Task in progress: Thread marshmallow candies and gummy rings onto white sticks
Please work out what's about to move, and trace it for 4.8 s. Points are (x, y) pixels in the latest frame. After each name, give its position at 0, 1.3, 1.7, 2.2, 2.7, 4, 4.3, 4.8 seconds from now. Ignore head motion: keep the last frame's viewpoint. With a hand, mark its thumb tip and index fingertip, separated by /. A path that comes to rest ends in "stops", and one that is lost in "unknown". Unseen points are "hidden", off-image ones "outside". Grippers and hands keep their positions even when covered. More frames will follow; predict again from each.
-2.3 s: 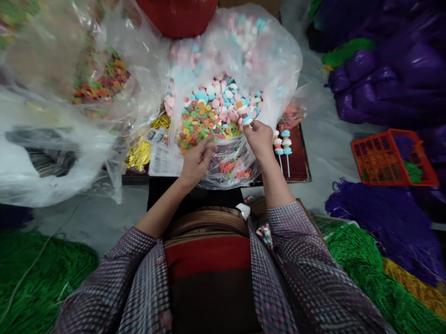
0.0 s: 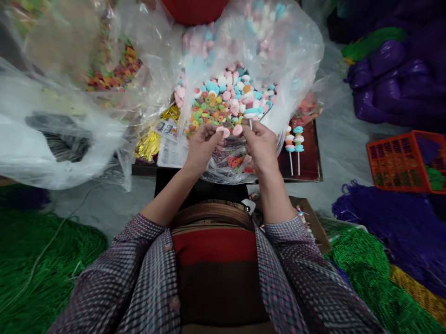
candy skewer with blue marshmallow base: hidden (251, 106) (227, 118) (230, 117) (246, 111) (235, 153) stops

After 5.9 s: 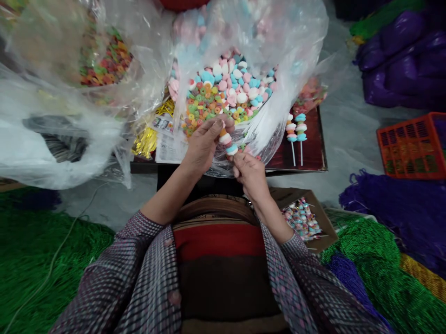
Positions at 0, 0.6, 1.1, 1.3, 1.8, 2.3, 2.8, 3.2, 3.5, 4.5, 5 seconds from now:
candy skewer with blue marshmallow base: (228, 143) (228, 143) (261, 134) (304, 125) (293, 125) (288, 127) stops
pink marshmallow: (222, 131) (220, 127) (255, 115) (304, 109) (293, 112) (292, 115) (292, 115) hidden hidden hidden hidden
white stick: hidden hidden hidden hidden hidden hidden hidden (258, 109) (240, 101) (231, 114) (238, 119)
pink marshmallow: hidden hidden hidden (227, 140) (227, 140) (227, 140) (227, 141) (228, 138) (219, 129) stops
left hand: (221, 116)/(224, 118) (226, 121)/(225, 124) (214, 108)/(232, 107) (218, 115)/(223, 109) (215, 121)/(215, 119) (222, 138)/(225, 136) (229, 142)/(227, 143) (230, 138)/(227, 142) (221, 125)/(219, 125) (215, 121)/(213, 122) (219, 122)/(218, 125)
right hand: (233, 152)/(231, 162) (232, 153)/(226, 164) (270, 146)/(266, 154) (304, 139)/(299, 146) (292, 141)/(290, 138) (247, 135)/(240, 138) (246, 135)/(246, 139) (261, 106)/(255, 107) (241, 95)/(239, 102) (216, 117)/(225, 128) (219, 119)/(221, 120)

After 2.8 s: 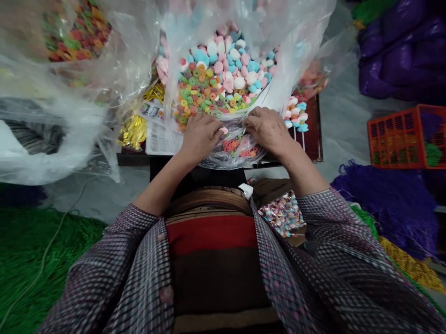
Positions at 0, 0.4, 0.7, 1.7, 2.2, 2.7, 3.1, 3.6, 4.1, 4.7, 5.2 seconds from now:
white stick: hidden (257, 95) (237, 86) (228, 100) (236, 105) (226, 105) (213, 119) (215, 122) (219, 130) (212, 105) (221, 103)
pink marshmallow: (223, 131) (224, 127) (214, 117) (211, 112) (213, 115) (199, 104) (202, 101) (210, 107) (215, 112) (216, 107) (225, 108)
left hand: (225, 131)/(222, 133) (226, 128)/(223, 132) (216, 112)/(214, 112) (211, 107)/(207, 109) (215, 109)/(214, 113) (199, 98)/(199, 101) (203, 99)/(204, 102) (210, 112)/(211, 107) (218, 118)/(216, 112) (207, 125)/(201, 129) (214, 123)/(203, 126)
right hand: (242, 125)/(242, 128) (261, 91)/(253, 93) (238, 79)/(236, 88) (211, 103)/(221, 116) (214, 105)/(217, 107) (218, 107)/(208, 106) (209, 123)/(198, 129) (206, 121)/(200, 132) (215, 135)/(216, 150) (214, 116)/(216, 121) (219, 119)/(222, 127)

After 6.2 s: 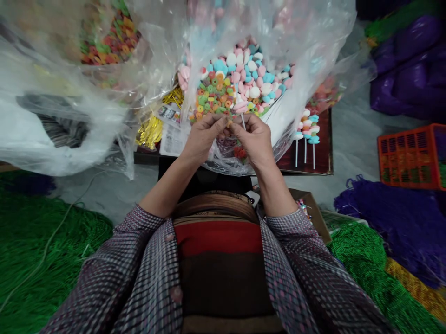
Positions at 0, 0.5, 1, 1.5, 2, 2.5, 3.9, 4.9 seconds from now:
white stick: (240, 104) (234, 130) (237, 136) (266, 88) (257, 88) (260, 97) (237, 137) (256, 97)
pink marshmallow: (241, 108) (238, 137) (238, 138) (267, 86) (264, 92) (260, 99) (241, 147) (258, 99)
orange-green gummy ring: (229, 122) (220, 109) (233, 127) (265, 79) (263, 84) (260, 89) (238, 141) (256, 94)
white marshmallow: hidden hidden hidden hidden hidden (243, 108) (228, 114) (254, 86)
left hand: (228, 114)/(227, 121) (218, 104)/(219, 108) (232, 121)/(233, 120) (233, 106)/(237, 104) (234, 102)/(239, 107) (241, 97)/(238, 112) (231, 118)/(230, 110) (238, 111)/(239, 115)
right hand: (228, 119)/(229, 122) (239, 148)/(230, 151) (237, 146)/(230, 154) (257, 92)/(260, 107) (257, 94)/(255, 95) (243, 104)/(245, 107) (241, 153)/(235, 164) (253, 105)/(256, 115)

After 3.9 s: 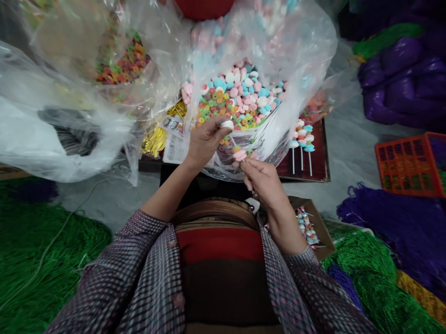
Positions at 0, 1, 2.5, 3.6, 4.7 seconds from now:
white stick: (236, 146) (254, 109) (257, 121) (268, 102) (276, 92)
pink marshmallow: (240, 155) (255, 111) (257, 132) (268, 112) (275, 103)
orange-green gummy ring: (237, 149) (253, 107) (257, 124) (267, 106) (276, 95)
white marshmallow: (227, 125) (251, 100) (256, 115) (267, 98) (277, 86)
yellow-green gummy ring: hidden hidden (235, 119) (267, 91) (277, 77)
left hand: (230, 129)/(229, 122) (237, 122)/(238, 126) (233, 112)/(235, 116) (239, 116)/(241, 113) (244, 114)/(243, 113)
right hand: (239, 160)/(234, 171) (251, 116)/(253, 126) (253, 135)/(248, 151) (258, 119)/(262, 130) (268, 101)/(263, 120)

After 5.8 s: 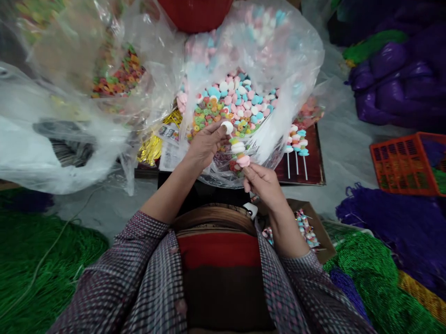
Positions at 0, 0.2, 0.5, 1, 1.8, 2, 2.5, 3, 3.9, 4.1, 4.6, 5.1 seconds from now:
white stick: (239, 151) (241, 152) (241, 150) (243, 151) (238, 144) (239, 143) (315, 141) (311, 143) stops
pink marshmallow: (243, 161) (244, 162) (245, 159) (246, 161) (242, 152) (243, 152) (317, 149) (312, 149) stops
orange-green gummy ring: (240, 155) (241, 155) (243, 154) (244, 155) (240, 147) (241, 147) (316, 144) (311, 145) stops
white marshmallow: (238, 148) (239, 149) (240, 147) (241, 149) (238, 141) (237, 141) (315, 139) (311, 140) stops
yellow-green gummy ring: (235, 141) (237, 142) (238, 140) (239, 142) (236, 136) (235, 136) (314, 133) (310, 136) stops
white marshmallow: (226, 128) (229, 128) (230, 130) (230, 131) (229, 129) (228, 128) (312, 127) (309, 132) stops
white stick: hidden hidden hidden hidden hidden hidden hidden hidden (263, 125) (254, 138) (285, 120) (270, 129)
left hand: (228, 123)/(229, 124) (231, 123)/(232, 123) (233, 126)/(233, 124) (229, 137)/(234, 126) (231, 132)/(229, 124) (232, 131)/(229, 123) (224, 129)/(223, 114) (223, 135)/(223, 131) (233, 162)/(234, 159) (242, 166)/(238, 161) (227, 152)/(226, 152) (235, 115)/(237, 120)
right hand: (243, 165)/(234, 172) (243, 167)/(239, 179) (244, 164)/(245, 180) (243, 163)/(253, 181) (240, 157)/(242, 170) (250, 159)/(245, 163) (321, 153)/(311, 159) (313, 156)/(314, 150) (252, 141)/(251, 140) (251, 143)/(249, 142) (321, 112)/(316, 102) (274, 128)/(270, 119)

